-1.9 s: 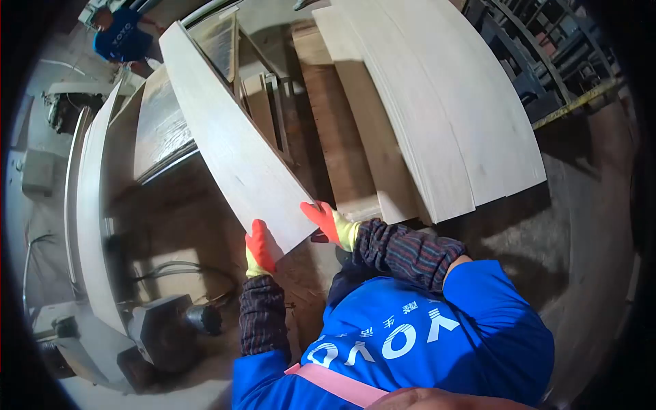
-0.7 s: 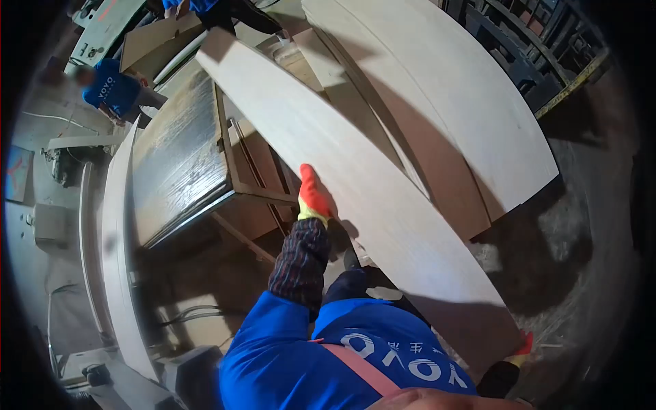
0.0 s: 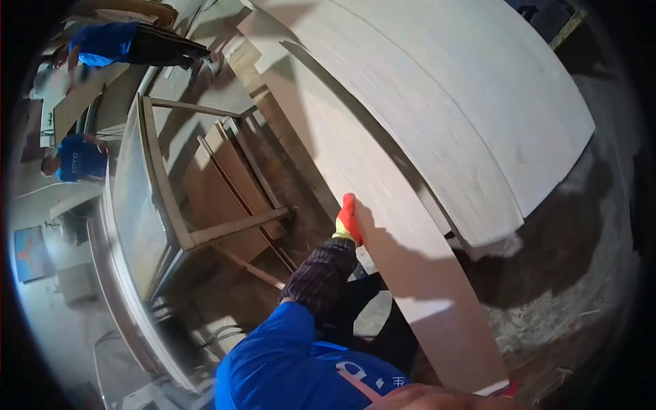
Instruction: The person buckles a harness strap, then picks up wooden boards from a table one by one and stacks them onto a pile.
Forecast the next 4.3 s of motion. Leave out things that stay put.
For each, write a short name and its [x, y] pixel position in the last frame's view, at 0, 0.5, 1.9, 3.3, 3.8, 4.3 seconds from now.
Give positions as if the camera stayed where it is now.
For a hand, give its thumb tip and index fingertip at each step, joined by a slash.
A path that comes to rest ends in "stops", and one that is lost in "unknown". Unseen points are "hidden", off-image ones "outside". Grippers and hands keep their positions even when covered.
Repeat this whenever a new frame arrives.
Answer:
long pale wooden board bundle: [367, 179] [351, 142] [321, 103] stops
left hand: [347, 198]/[360, 208] [381, 193]/[384, 195] [301, 317]/[311, 323] [306, 382]/[313, 380] [250, 397]/[260, 381] [210, 398]/[215, 384]
right hand: [516, 365]/[505, 358] [467, 247]/[459, 243] [452, 260]/[443, 260] [439, 291]/[435, 293] [432, 314]/[432, 303] [397, 326]/[405, 311]

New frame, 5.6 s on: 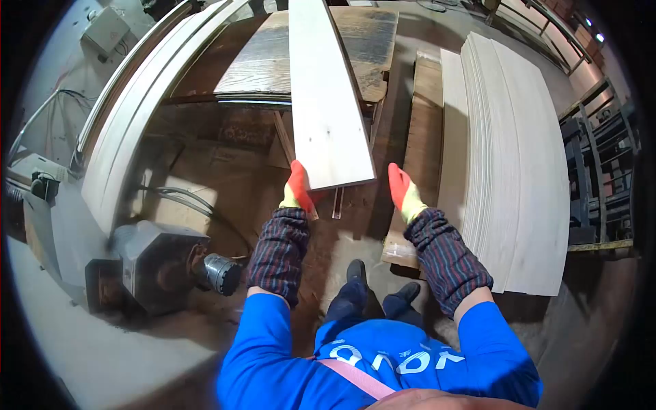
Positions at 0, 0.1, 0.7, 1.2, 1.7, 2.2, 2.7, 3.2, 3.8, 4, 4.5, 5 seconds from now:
long pale wooden board bundle: [323, 82] [327, 83] [429, 152] [469, 169] [473, 141] [491, 182] [466, 194] [457, 178] [457, 145] stops
left hand: [298, 160]/[315, 163] [305, 164]/[322, 167] [446, 237]/[449, 246] [391, 142]/[405, 138] [426, 108]/[429, 112] [462, 160]/[462, 172] [448, 184]/[448, 192] [455, 186]/[453, 195] [426, 196]/[417, 202] [366, 240]/[354, 244] [375, 226]/[368, 231] [323, 236]/[327, 245]
right hand: [390, 169]/[391, 167] [382, 168]/[379, 165] [524, 258]/[512, 251] [554, 362]/[552, 351] [507, 374]/[500, 365] [466, 373]/[457, 362] [444, 341]/[437, 333] [446, 298]/[442, 291] [447, 288]/[436, 288] [468, 265]/[455, 267] [474, 237]/[461, 244] [467, 239]/[453, 244]

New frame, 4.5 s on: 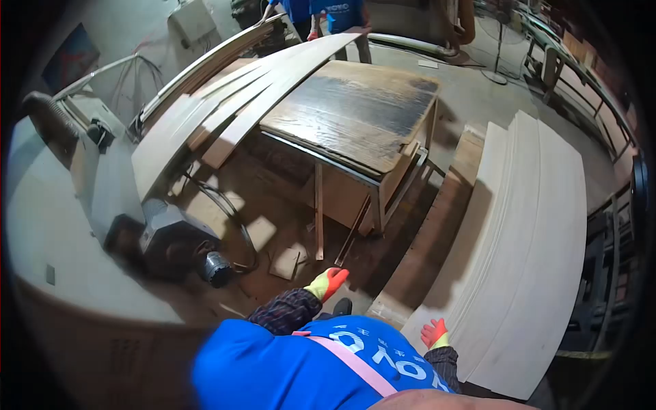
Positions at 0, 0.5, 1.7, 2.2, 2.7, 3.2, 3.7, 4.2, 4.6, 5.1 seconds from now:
long pale wooden board bundle: [269, 84] [269, 84] [341, 141] [362, 182] [459, 338] [500, 374] [539, 384] [571, 367] [583, 356] [578, 324]
left hand: [343, 273]/[339, 276] [304, 267]/[306, 275] [280, 194]/[295, 196] [324, 271]/[340, 270] [440, 366]/[444, 355] [438, 314]/[455, 303] unknown
right hand: [443, 317]/[432, 320] [432, 316]/[420, 317] [359, 221]/[352, 217] [391, 289]/[372, 276] [510, 407]/[502, 403] unknown

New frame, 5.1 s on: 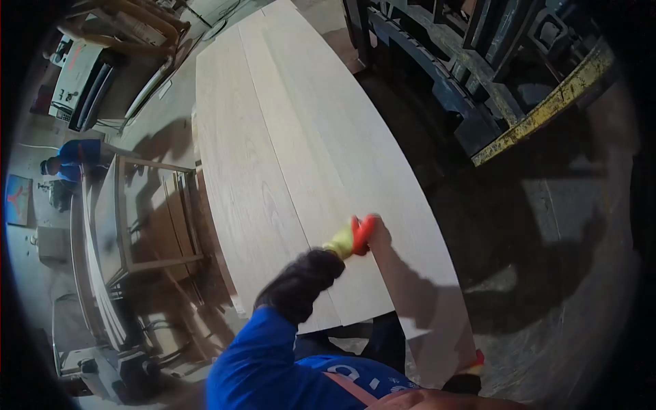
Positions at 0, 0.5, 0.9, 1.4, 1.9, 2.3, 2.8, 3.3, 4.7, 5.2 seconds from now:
long pale wooden board bundle: [364, 164] [356, 150] [368, 173] [381, 173] [199, 264] stops
long pale wooden board bundle: hidden hidden hidden hidden hidden hidden hidden [79, 326] [79, 326] [102, 298]
left hand: [369, 209]/[362, 215] [353, 172]/[342, 172] [385, 271]/[376, 275] [386, 268]/[380, 273] [357, 294]/[362, 301] [288, 379]/[286, 379] [251, 390]/[260, 390] [222, 384]/[223, 383] [141, 353]/[144, 351] [136, 325]/[143, 328]
right hand: [480, 347]/[468, 338] [462, 290]/[450, 280] [460, 273]/[445, 274] [459, 272]/[447, 273] [469, 285]/[459, 288] [363, 329]/[367, 331] [269, 346]/[279, 343] [249, 328]/[260, 327] [228, 350]/[242, 347] [153, 338]/[159, 334]

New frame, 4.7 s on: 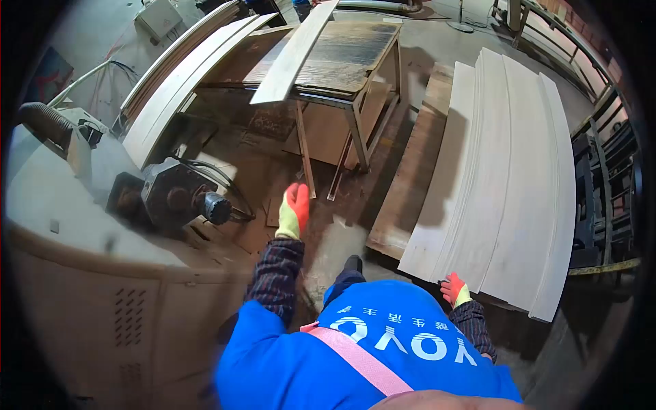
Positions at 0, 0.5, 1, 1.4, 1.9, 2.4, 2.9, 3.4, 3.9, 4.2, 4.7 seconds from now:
long pale wooden board bundle: [293, 49] [345, 81] [473, 148] [476, 171] [509, 190] [501, 190] [500, 179] [492, 164] stops
left hand: [303, 188]/[301, 189] [308, 152]/[304, 163] [432, 197]/[432, 213] [405, 165]/[406, 171] [477, 185]/[476, 195] [482, 211]/[465, 201] [487, 192]/[470, 184] [439, 238]/[427, 244] [369, 229]/[363, 240] [330, 240]/[330, 251] [330, 246]/[324, 254]
right hand: [454, 271]/[446, 277] [375, 193]/[372, 195] [509, 265]/[501, 260] [497, 369]/[493, 359] [442, 382]/[439, 365] [472, 307]/[467, 294] [479, 287]/[471, 287] [488, 276]/[497, 273] [473, 267]/[470, 269] [442, 263]/[439, 267] [432, 267]/[429, 271]

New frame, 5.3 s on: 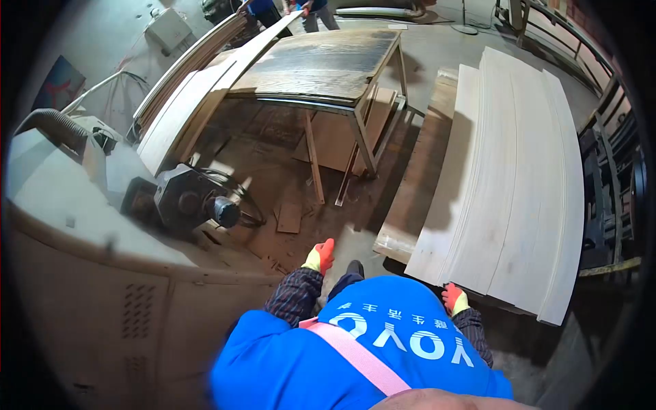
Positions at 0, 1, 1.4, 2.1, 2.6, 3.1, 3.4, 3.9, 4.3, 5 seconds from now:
long pale wooden board bundle: [226, 77] [226, 77] [226, 77] [226, 77] [322, 88] [419, 108] [434, 89] [433, 90] [456, 143] [457, 198]
left hand: [330, 238]/[331, 249] [283, 191]/[289, 199] [260, 154]/[266, 157] [255, 130]/[246, 129] [296, 148]/[307, 158] [402, 186]/[404, 204] [371, 132]/[380, 135] [396, 116]/[409, 121] [432, 143]/[432, 153] [434, 210]/[433, 217]
right hand: [450, 283]/[445, 287] [422, 260]/[422, 264] [419, 252]/[417, 260] [360, 185]/[358, 191] [332, 160]/[338, 166] [484, 246]/[486, 238] [542, 360]/[539, 353] [462, 401]/[458, 391] [411, 367]/[404, 357] [412, 325]/[414, 320]

